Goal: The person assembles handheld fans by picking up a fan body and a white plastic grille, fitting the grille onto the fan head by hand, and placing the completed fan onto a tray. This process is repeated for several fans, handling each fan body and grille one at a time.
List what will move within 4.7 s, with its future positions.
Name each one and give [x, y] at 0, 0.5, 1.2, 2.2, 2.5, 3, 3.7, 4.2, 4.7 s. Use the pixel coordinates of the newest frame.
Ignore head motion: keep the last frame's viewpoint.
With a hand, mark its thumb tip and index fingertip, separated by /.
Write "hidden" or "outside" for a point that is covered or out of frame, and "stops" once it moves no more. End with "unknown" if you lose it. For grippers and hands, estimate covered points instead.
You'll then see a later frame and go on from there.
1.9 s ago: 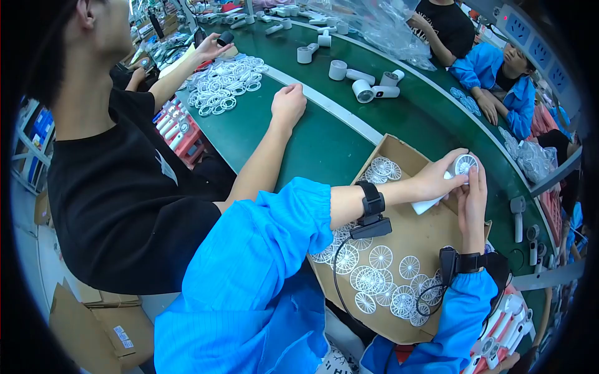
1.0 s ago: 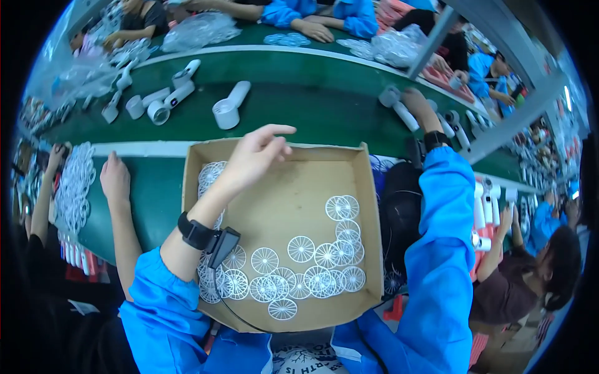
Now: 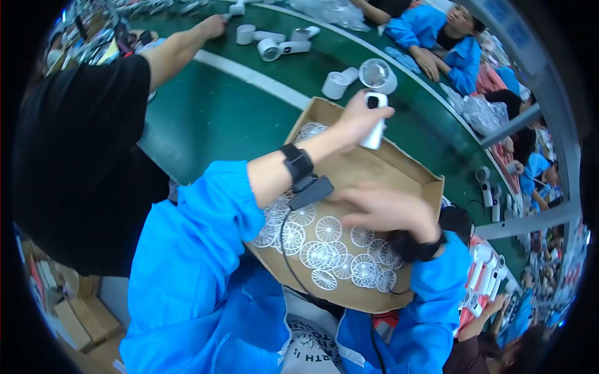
white handheld fan: [376, 101] [376, 109] [377, 118] [371, 121] [362, 113] [393, 121] [386, 126] [394, 147] [394, 150]
round white plastic grille: hidden hidden hidden hidden [327, 204] [417, 139] [421, 136] [416, 132] [412, 134]
left hand: [395, 111]/[384, 102] [388, 114]/[374, 103] [387, 115]/[365, 81] [384, 118]/[370, 89] [378, 108]/[362, 86] [409, 136]/[396, 77] [404, 130]/[390, 85] [404, 146]/[407, 103] [404, 149]/[405, 108]
right hand: [343, 220]/[338, 199] [305, 240]/[294, 215] [320, 242]/[311, 218] [289, 242]/[282, 232] [344, 202]/[340, 200] [420, 139]/[418, 128] [427, 142]/[420, 125] [406, 149]/[418, 131] [406, 150]/[415, 136]

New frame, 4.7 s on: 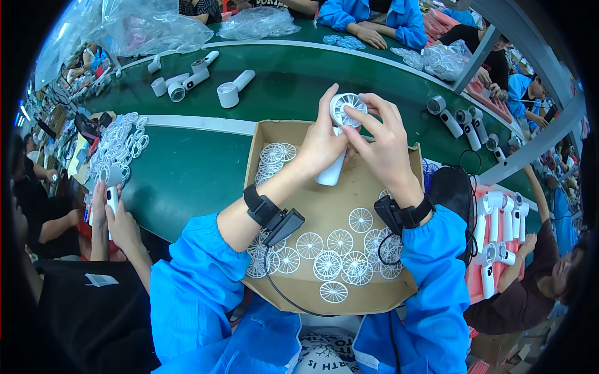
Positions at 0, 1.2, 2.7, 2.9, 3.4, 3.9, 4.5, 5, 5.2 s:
white handheld fan: [339, 136] [251, 92] stops
white handheld fan: [444, 116] [435, 112] [315, 111] [309, 105] [319, 105] [324, 117] [333, 125] [338, 127] [345, 127]
round white plastic grille: [349, 110] [236, 101] stops
round white plastic grille: hidden hidden [355, 154] [351, 104] [354, 112] [352, 99] [343, 102] [349, 102] [356, 106]
left hand: [350, 130]/[335, 88] [343, 124]/[347, 112] [333, 103]/[304, 78] [335, 103]/[296, 62] [344, 110]/[303, 57] [341, 112]/[309, 71] [344, 119]/[325, 75] [349, 114]/[338, 78] [356, 115]/[349, 84]
right hand: [349, 130]/[351, 112] [439, 123]/[446, 118] [356, 166]/[345, 148] [349, 108]/[345, 98] [356, 112]/[351, 99] [343, 119]/[349, 91] [342, 121]/[343, 100] [347, 109]/[347, 85] [364, 100]/[356, 85]

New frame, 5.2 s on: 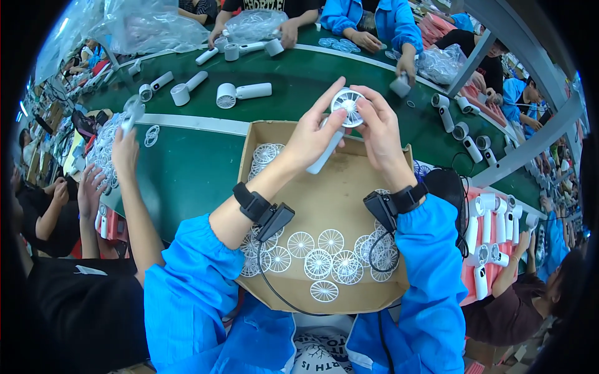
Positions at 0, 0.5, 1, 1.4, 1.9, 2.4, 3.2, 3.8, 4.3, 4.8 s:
white handheld fan: [337, 128] [269, 64] [269, 64] [269, 64] [269, 64] [269, 64] hidden hidden hidden hidden
white handheld fan: [466, 140] [466, 140] [432, 106] [294, 118] [296, 122] [300, 120] [319, 104] [311, 105] [330, 123] [331, 118]
round white plastic grille: [348, 108] [260, 71] [260, 71] [260, 71] [260, 71] [260, 71] hidden hidden hidden hidden
round white plastic grille: hidden hidden hidden hidden hidden [294, 244] [349, 110] [346, 110] [337, 101] [340, 99]
left hand: [348, 117]/[342, 87] [320, 116]/[318, 96] [342, 129]/[349, 122] [330, 111]/[333, 115] [324, 111]/[306, 90] [317, 111]/[297, 92] [341, 116]/[299, 66] [335, 110]/[299, 64] [337, 121]/[324, 80] [339, 118]/[324, 76]
right hand: [356, 102]/[349, 88] [411, 87]/[405, 86] [431, 114]/[434, 114] [352, 215]/[339, 194] [300, 263]/[269, 243] [304, 257]/[286, 246] [355, 109]/[345, 101] [361, 110]/[337, 106] [334, 124]/[336, 104] [338, 121]/[341, 101]

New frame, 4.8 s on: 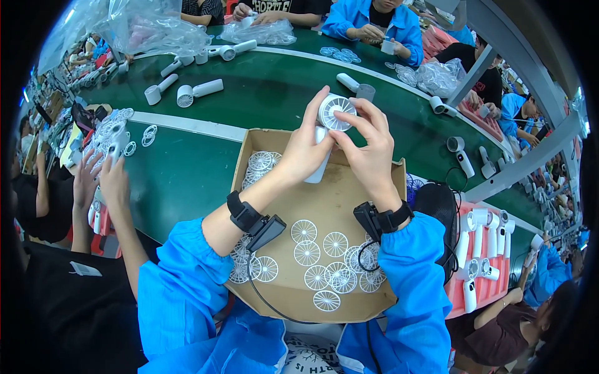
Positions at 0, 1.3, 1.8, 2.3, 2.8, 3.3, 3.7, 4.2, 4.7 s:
white handheld fan: [328, 134] [258, 94] stops
white handheld fan: hidden hidden [410, 104] [315, 120] [302, 120] [316, 120] [317, 127] [315, 127] [311, 129]
round white plastic grille: [338, 114] [244, 99] stops
left hand: [336, 131]/[325, 88] [346, 153]/[357, 126] [345, 139]/[348, 131] [329, 130]/[307, 102] [318, 127]/[291, 98] [330, 124]/[303, 87] [343, 136]/[308, 78] [337, 130]/[300, 80] [331, 123]/[310, 102]
right hand: [335, 134]/[339, 114] [450, 140]/[454, 134] [407, 116]/[405, 113] [303, 240]/[286, 217] [279, 251]/[260, 234] [353, 131]/[355, 117] [357, 129]/[358, 115] [350, 132]/[359, 112] [339, 142]/[342, 120]

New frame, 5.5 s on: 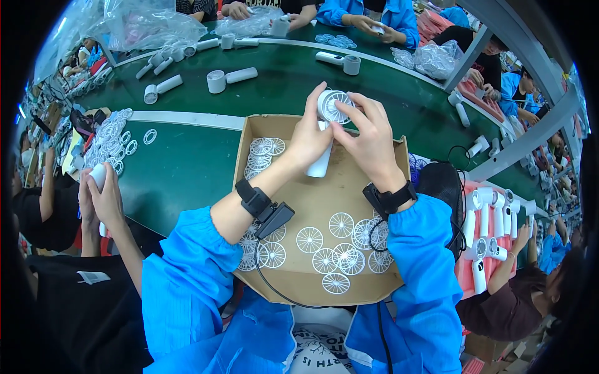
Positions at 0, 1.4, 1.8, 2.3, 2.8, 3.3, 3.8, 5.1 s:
white handheld fan: [327, 131] [292, 98] [242, 77] stops
white handheld fan: [477, 147] [477, 147] [477, 147] [453, 101] [299, 99] [289, 103] [299, 97] [296, 98]
round white plastic grille: [338, 108] [285, 81] [236, 86] stops
round white plastic grille: hidden hidden hidden hidden hidden [284, 188] [331, 103] [325, 94]
left hand: [336, 125]/[325, 87] [305, 98]/[292, 79] [316, 129]/[322, 114] [342, 131]/[348, 121] [321, 103]/[304, 90] [307, 103]/[279, 82] [318, 100]/[289, 64] [314, 95]/[274, 65]
right hand: [338, 125]/[340, 104] [353, 100]/[346, 95] [443, 121]/[445, 125] [454, 126]/[453, 116] [279, 197]/[267, 176] [288, 196]/[286, 185] [334, 102]/[336, 94] [324, 114]/[325, 91]

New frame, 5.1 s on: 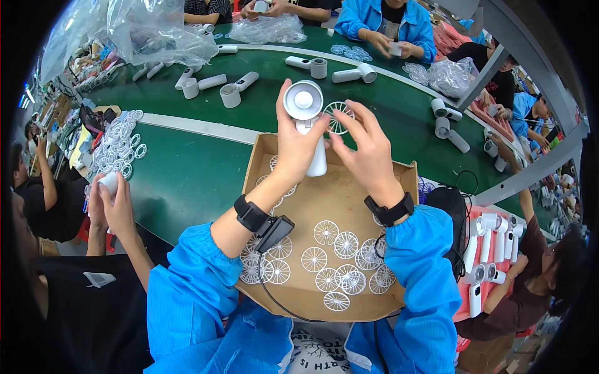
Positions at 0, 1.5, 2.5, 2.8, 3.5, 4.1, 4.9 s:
white handheld fan: [309, 124] [326, 140] [334, 140] [328, 138] [255, 97] stops
white handheld fan: [450, 134] [450, 134] [450, 134] [450, 134] [417, 124] [286, 132] [306, 134]
round white plastic grille: [338, 118] [338, 119] [347, 124] [336, 113] [249, 107] stops
left hand: [327, 118]/[287, 82] [336, 137]/[323, 96] [338, 132]/[330, 95] [342, 136]/[332, 111] [345, 138]/[350, 133] [316, 105]/[299, 95] [327, 117]/[294, 84]
right hand: [335, 136]/[338, 114] [336, 137]/[339, 116] [342, 127]/[343, 101] [351, 119]/[349, 110] [422, 136]/[431, 129] [297, 202]/[286, 186] [351, 132]/[351, 124]

